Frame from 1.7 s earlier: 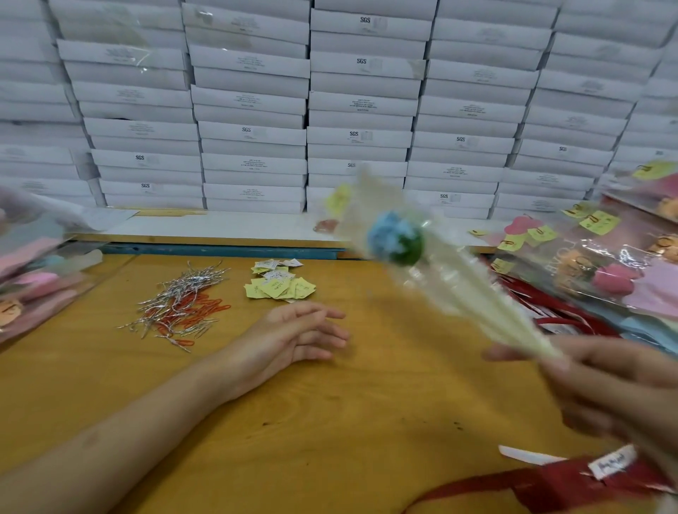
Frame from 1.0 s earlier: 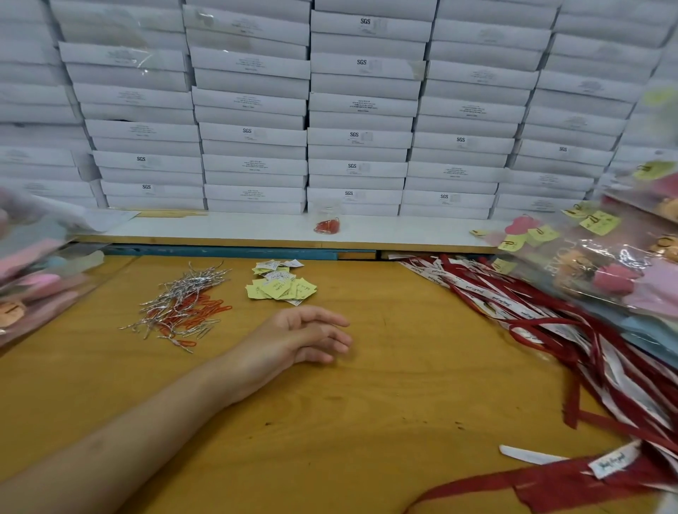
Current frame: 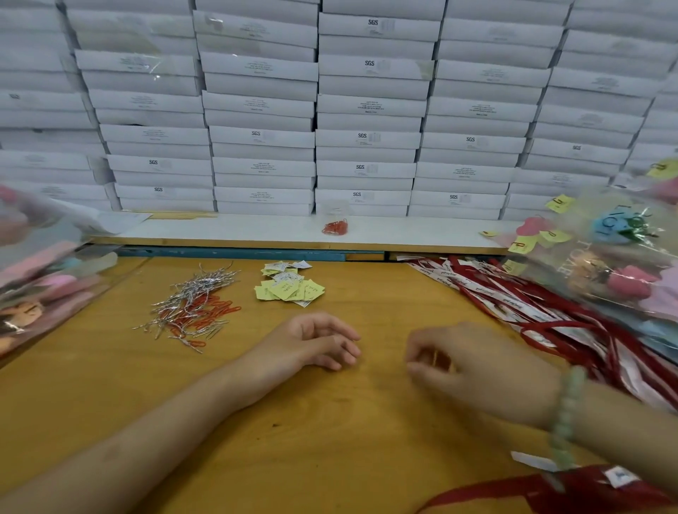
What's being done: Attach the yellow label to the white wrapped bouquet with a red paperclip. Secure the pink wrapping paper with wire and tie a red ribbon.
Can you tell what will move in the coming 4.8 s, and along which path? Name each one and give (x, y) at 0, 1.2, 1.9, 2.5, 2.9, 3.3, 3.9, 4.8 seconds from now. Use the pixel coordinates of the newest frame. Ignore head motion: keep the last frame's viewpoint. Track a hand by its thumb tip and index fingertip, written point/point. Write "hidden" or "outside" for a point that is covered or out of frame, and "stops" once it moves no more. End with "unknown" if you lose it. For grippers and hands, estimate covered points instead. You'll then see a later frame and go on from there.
pink wrapped flower bouquet: hidden hidden outside hidden hidden hidden (355, 346) (367, 353)

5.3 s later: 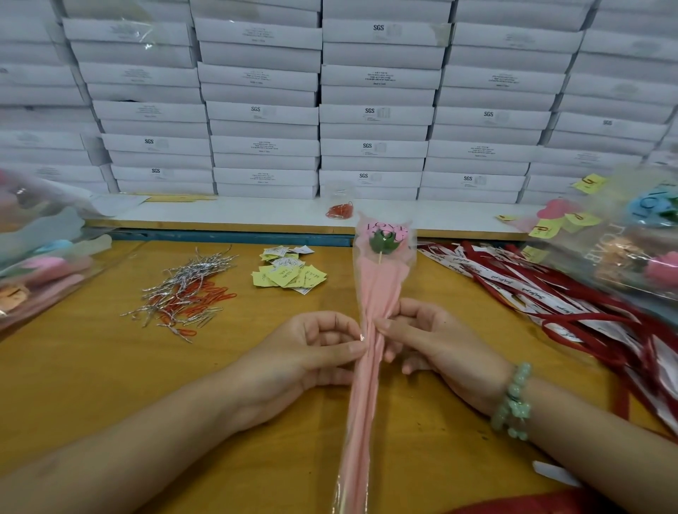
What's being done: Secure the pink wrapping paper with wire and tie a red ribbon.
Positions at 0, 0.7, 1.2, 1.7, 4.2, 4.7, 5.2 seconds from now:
pink wrapped flower bouquet: (370, 348) (368, 345) (369, 346) (366, 347) hidden hidden (348, 368)
left hand: (371, 351)/(371, 340) (369, 354)/(377, 332) (370, 357)/(378, 325) (368, 359)/(372, 329) unknown
right hand: (373, 324)/(362, 323) (385, 323)/(374, 327) (382, 343)/(365, 335) (378, 344)/(371, 331) unknown

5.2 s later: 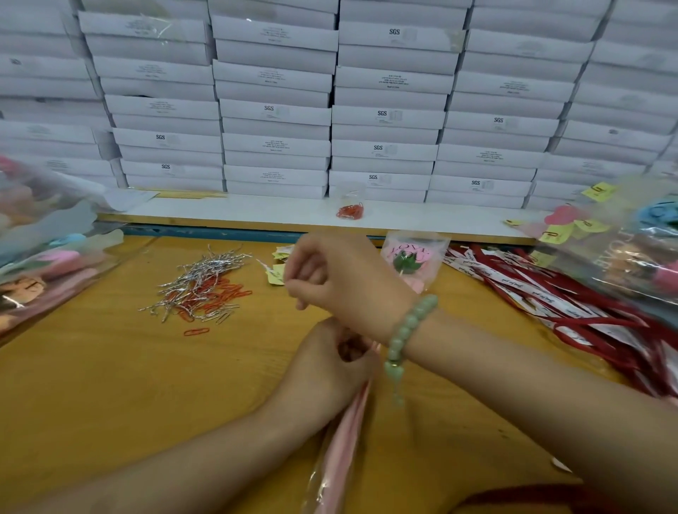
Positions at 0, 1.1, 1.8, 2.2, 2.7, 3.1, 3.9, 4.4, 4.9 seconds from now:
pink wrapped flower bouquet: (369, 366) (370, 343) (375, 344) (373, 344) (374, 343) (378, 344) (370, 342) stops
silver wire twist tie: (269, 269) (369, 333) (376, 335) (375, 335) (376, 333) (379, 333) (378, 343) stops
left hand: (372, 351)/(370, 356) (374, 346)/(369, 343) (371, 325)/(378, 344) (367, 327)/(369, 332) (370, 335)/(378, 332) (373, 342)/(390, 341) (376, 337)/(385, 348) (372, 335)/(382, 352) (375, 335)/(386, 356)
right hand: (291, 283)/(288, 280) (373, 334)/(375, 348) (376, 341)/(379, 337) (377, 339)/(378, 332) (380, 339)/(376, 328) (381, 341)/(378, 331) (378, 341)/(384, 332) (382, 351)/(380, 345) (387, 352)/(390, 355)

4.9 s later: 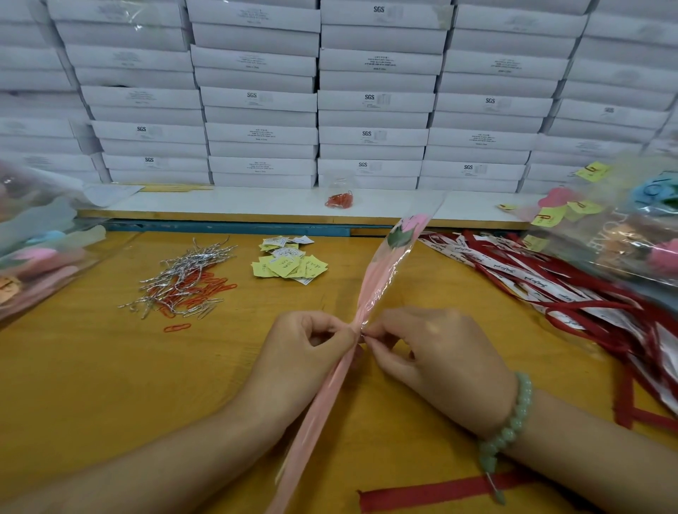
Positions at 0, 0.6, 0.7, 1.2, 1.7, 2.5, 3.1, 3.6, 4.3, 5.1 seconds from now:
pink wrapped flower bouquet: (353, 337) (356, 339) (356, 338) (354, 338) (355, 340) (375, 346) (380, 340) (377, 336) (382, 338) (397, 343)
silver wire twist tie: (360, 335) (361, 334) (361, 333) (359, 329) (360, 332) (373, 341) (379, 334) (378, 320) (382, 320) (390, 330)
red ribbon: hidden hidden hidden hidden hidden hidden hidden (517, 287) (401, 321) (370, 320)
left hand: (359, 326)/(370, 347) (358, 329)/(367, 348) (361, 326)/(366, 344) (356, 316)/(356, 342) (362, 319)/(357, 341) (381, 340)/(361, 362) (400, 365)/(366, 330) (393, 370)/(366, 338) (397, 362)/(371, 339) (352, 328)/(360, 319)
right hand: (370, 343)/(375, 346) (364, 330)/(362, 334) (364, 332)/(363, 339) (358, 330)/(358, 342) (363, 332)/(363, 349) (368, 312)/(361, 328) (380, 307)/(365, 295) (508, 277)/(510, 263) (398, 321)/(394, 329) (377, 315)/(369, 339)

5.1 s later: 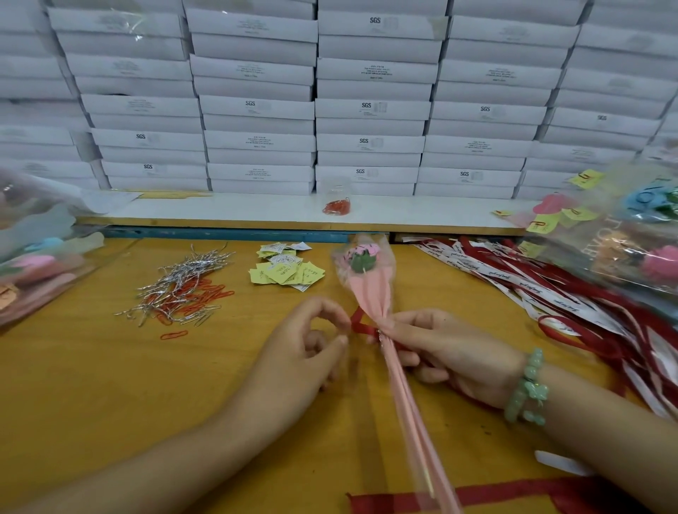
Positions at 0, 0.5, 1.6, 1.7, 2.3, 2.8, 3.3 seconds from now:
pink wrapped flower bouquet: (390, 352) (392, 353) (345, 367) stops
silver wire twist tie: (385, 338) (387, 339) (348, 359) stops
red ribbon: (367, 327) (361, 337) (373, 359) (366, 358) (359, 344) (363, 344) (359, 349)
left hand: (348, 335)/(356, 327) (354, 315)/(338, 351) (313, 299)/(346, 296) (314, 303)/(345, 295) (359, 344)/(379, 306) (373, 366)/(389, 333) (373, 360)/(378, 342)
right hand: (373, 322)/(365, 346) (376, 325)/(366, 347) (476, 217)/(449, 290) (490, 207)/(463, 273) (381, 343)/(367, 347) (372, 366)/(343, 349) (368, 341)/(332, 297)

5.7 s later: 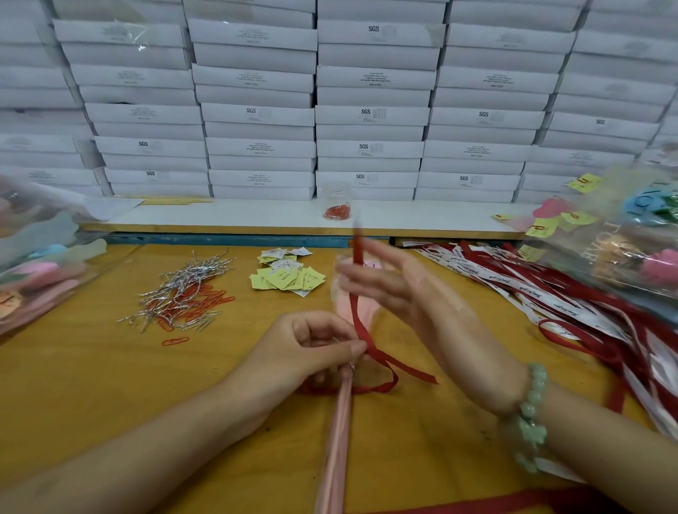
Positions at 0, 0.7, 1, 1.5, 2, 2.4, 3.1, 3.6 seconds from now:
red ribbon: (373, 355) (364, 342) (358, 335) (354, 334) (359, 338) (361, 336) (358, 348) (352, 352)
left hand: (363, 342)/(363, 351) (343, 324)/(346, 327) (344, 330)/(344, 329) (345, 333)/(348, 333) (352, 339)/(349, 339) (355, 340)/(348, 337) (302, 333)/(280, 343) (321, 334)/(304, 328)
right hand: (395, 262)/(356, 244) (392, 300)/(388, 323) (407, 283)/(408, 302) (356, 361)/(372, 359) (370, 341)/(373, 326) (386, 311)/(392, 302) (424, 341)/(394, 322) (389, 338)/(384, 325)

